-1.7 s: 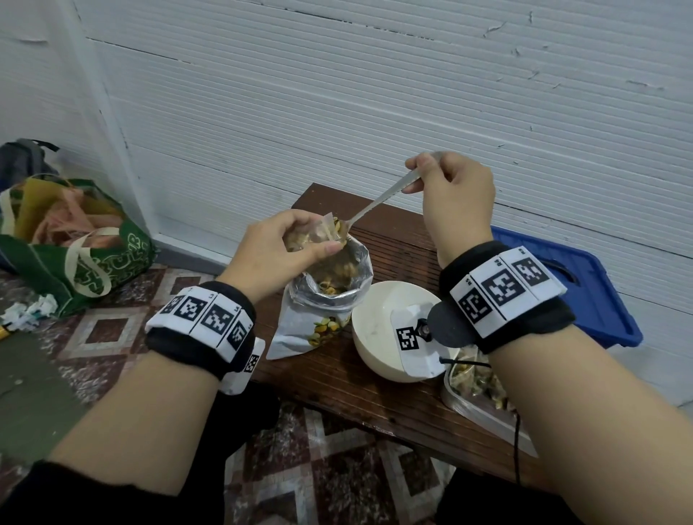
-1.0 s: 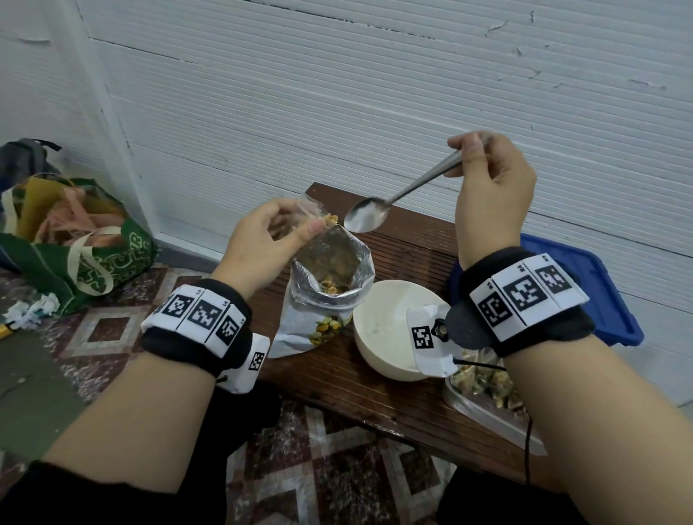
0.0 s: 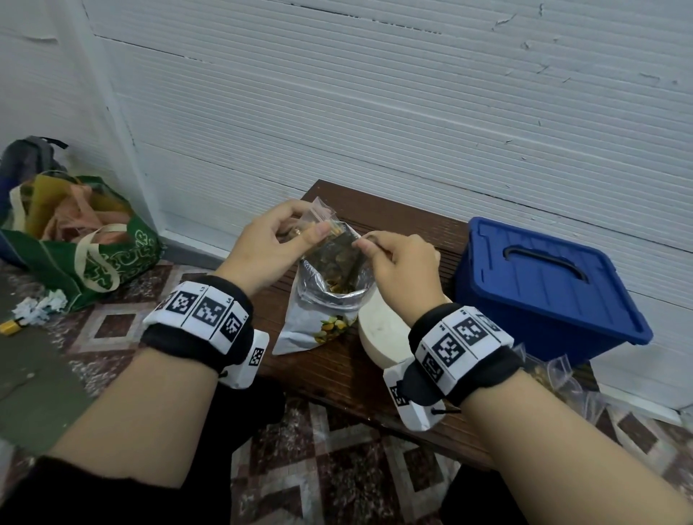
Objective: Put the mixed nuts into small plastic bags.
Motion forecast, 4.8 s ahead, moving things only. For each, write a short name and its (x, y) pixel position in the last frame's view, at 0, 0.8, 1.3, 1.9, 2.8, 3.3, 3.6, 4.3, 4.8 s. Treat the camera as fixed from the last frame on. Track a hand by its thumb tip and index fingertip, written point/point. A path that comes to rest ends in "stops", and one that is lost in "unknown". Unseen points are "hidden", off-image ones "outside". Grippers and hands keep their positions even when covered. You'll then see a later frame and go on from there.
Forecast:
metal spoon: (355, 265) (378, 253) (409, 220) (389, 218) (388, 207) (408, 197) (408, 221) (365, 258) (368, 256)
small clear plastic bag: (310, 220) (306, 219) (303, 229) (315, 237) (318, 237) (306, 226) (302, 220) (324, 201) (409, 243)
left hand: (330, 229)/(328, 221) (327, 226)/(321, 217) (327, 244)/(324, 226) (339, 259)/(334, 226) (339, 259)/(332, 226) (329, 239)/(322, 224) (324, 235)/(315, 221) (344, 210)/(334, 183) (425, 243)/(421, 214)
right hand: (362, 239)/(352, 258) (420, 219)/(399, 227) (469, 182)/(443, 187) (440, 183)/(415, 191) (442, 169)/(418, 174) (473, 162)/(448, 164) (475, 188)/(449, 191) (380, 221)/(376, 239) (458, 195)/(431, 231)

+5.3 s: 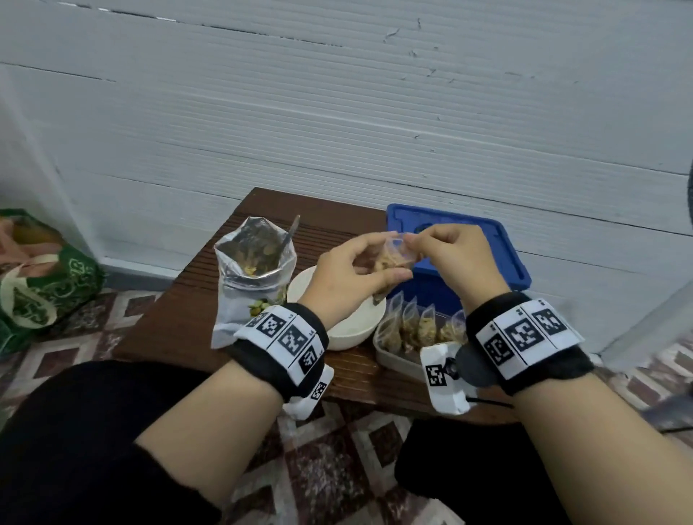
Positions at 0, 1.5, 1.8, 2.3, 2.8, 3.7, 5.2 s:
small clear plastic bag: hidden hidden hidden (367, 266) (359, 274) (265, 191) (225, 225)
left hand: (405, 275)/(398, 238) (361, 311)/(356, 308) (347, 284)/(349, 291) (370, 284)/(349, 245) (379, 293)/(370, 261) (289, 192)/(265, 154) (249, 240)/(235, 208)
right hand: (407, 238)/(405, 258) (400, 273)/(397, 280) (392, 274)/(388, 276) (383, 267)/(380, 273) (377, 259)/(373, 280) (332, 226)/(331, 229) (317, 215)/(304, 220)

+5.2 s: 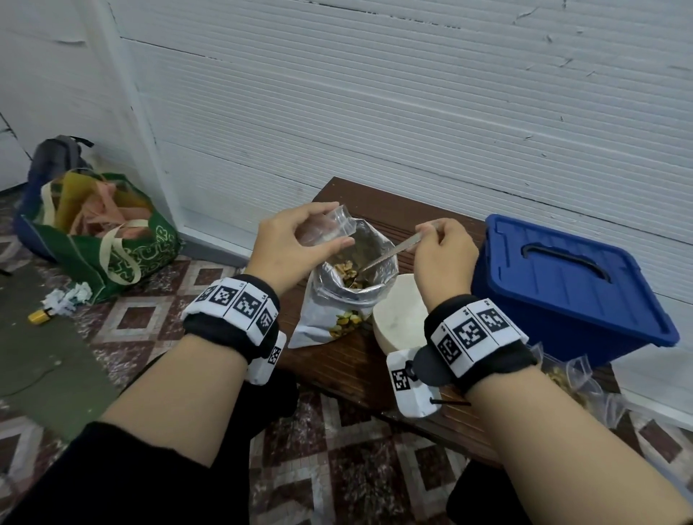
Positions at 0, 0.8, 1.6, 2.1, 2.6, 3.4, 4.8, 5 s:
metal spoon: (388, 255) (410, 218) (425, 185) (370, 263) (390, 257) (413, 219) (374, 261) (387, 254)
small clear plastic bag: (328, 226) (334, 236) (313, 214) (320, 235) (325, 233) (328, 236) (320, 235) (321, 236)
left hand: (351, 245)/(340, 208) (356, 263)/(349, 226) (336, 229)/(321, 207) (350, 257)/(342, 229) (352, 255)/(343, 223) (359, 264)/(350, 225) (350, 252)/(341, 224) (350, 255)/(341, 225)
right hand: (427, 227)/(414, 230) (471, 187)/(454, 189) (490, 151)/(475, 150) (374, 241)/(365, 244) (422, 226)/(409, 230) (473, 184)/(457, 189) (383, 238)/(374, 242) (404, 226)/(393, 236)

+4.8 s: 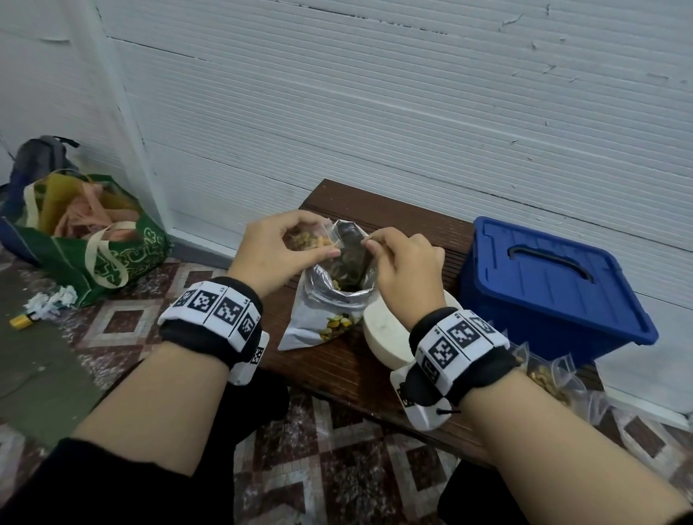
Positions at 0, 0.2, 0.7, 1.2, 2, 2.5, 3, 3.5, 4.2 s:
metal spoon: (363, 263) (376, 256) (402, 238) (395, 214) (417, 187) (377, 254) (381, 251) stops
small clear plastic bag: (309, 237) (310, 238) (307, 235) (320, 237) (302, 213) (311, 213) (373, 229) (502, 292) (567, 403)
left hand: (339, 255)/(330, 227) (339, 257)/(330, 228) (332, 254)/(324, 221) (348, 259)/(337, 224) (328, 222)/(316, 207) (334, 221)/(321, 195) (404, 228)/(396, 199) (526, 308)/(523, 265) (465, 349)/(458, 329)
right hand: (372, 240)/(363, 244) (392, 228)/(382, 238) (455, 210)/(440, 216) (453, 178)/(438, 183) (483, 148)/(468, 151) (390, 232)/(390, 243) (438, 193)/(414, 222) (528, 267)/(520, 294) (549, 364)/(549, 394)

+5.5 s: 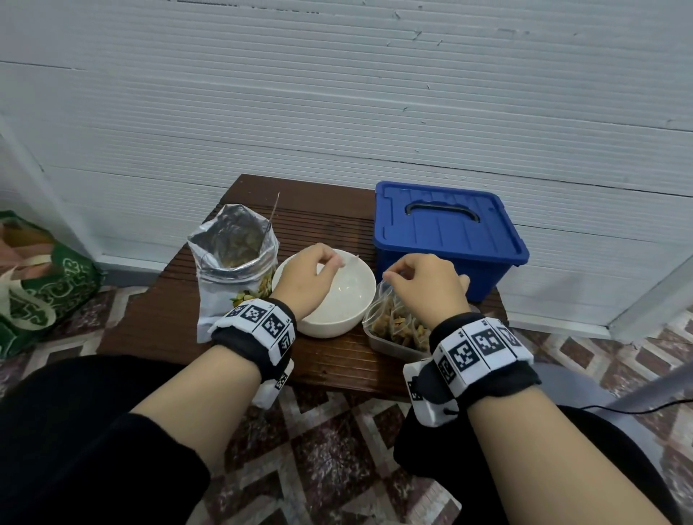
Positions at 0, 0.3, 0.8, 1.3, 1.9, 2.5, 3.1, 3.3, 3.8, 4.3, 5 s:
metal spoon: (270, 220) (270, 220) (270, 220) (270, 220) (270, 220) (270, 220) (270, 220) (270, 220) (270, 218) (271, 216) (256, 227)
small clear plastic bag: (343, 263) (360, 252) (356, 273) (351, 267) (372, 278) (371, 270) (365, 267) (356, 264) (299, 227) (174, 192) (181, 213)
left hand: (338, 258)/(343, 265) (338, 242)/(344, 251) (360, 248)/(360, 246) (323, 241)/(325, 235) (387, 317)/(387, 255) (389, 296)/(375, 258) (383, 285)/(372, 257) (373, 276)/(367, 255) (320, 226)/(309, 204) (181, 171)/(165, 165) (211, 225)/(191, 201)
right hand: (387, 266)/(386, 272) (366, 257)/(375, 247) (363, 268)/(365, 271) (377, 264)/(380, 267) (384, 265)/(383, 268) (383, 265)/(381, 276) (383, 258)/(384, 272) (382, 248)/(378, 264) (356, 224)/(347, 242) (265, 206)/(279, 203) (246, 207)/(246, 217)

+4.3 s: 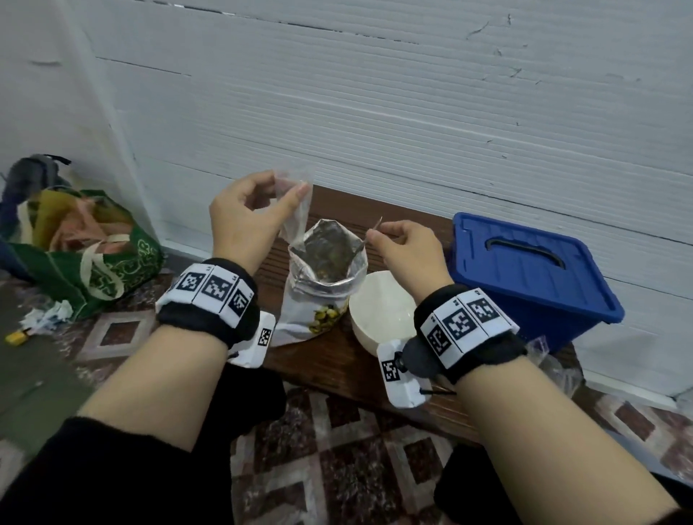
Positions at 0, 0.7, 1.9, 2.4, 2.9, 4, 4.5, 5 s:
metal spoon: (367, 238) (352, 246) (366, 247) (394, 212) (374, 213) (336, 249) (358, 254) (377, 234)
small clear plastic bag: (292, 206) (288, 224) (288, 221) (299, 235) (314, 235) (303, 223) (302, 225) (287, 222)
left hand: (305, 188)/(288, 180) (312, 239)/(299, 214) (310, 236)/(294, 205) (321, 253)/(313, 223) (335, 255)/(326, 223) (321, 237)/(316, 224) (323, 238)/(315, 225) (309, 232)/(302, 220)
right hand: (368, 229)/(376, 226) (349, 227)/(344, 235) (402, 218)/(384, 230) (436, 181)/(414, 190) (411, 182)/(392, 195) (338, 233)/(329, 237) (364, 230)/(350, 242) (418, 197)/(400, 207)

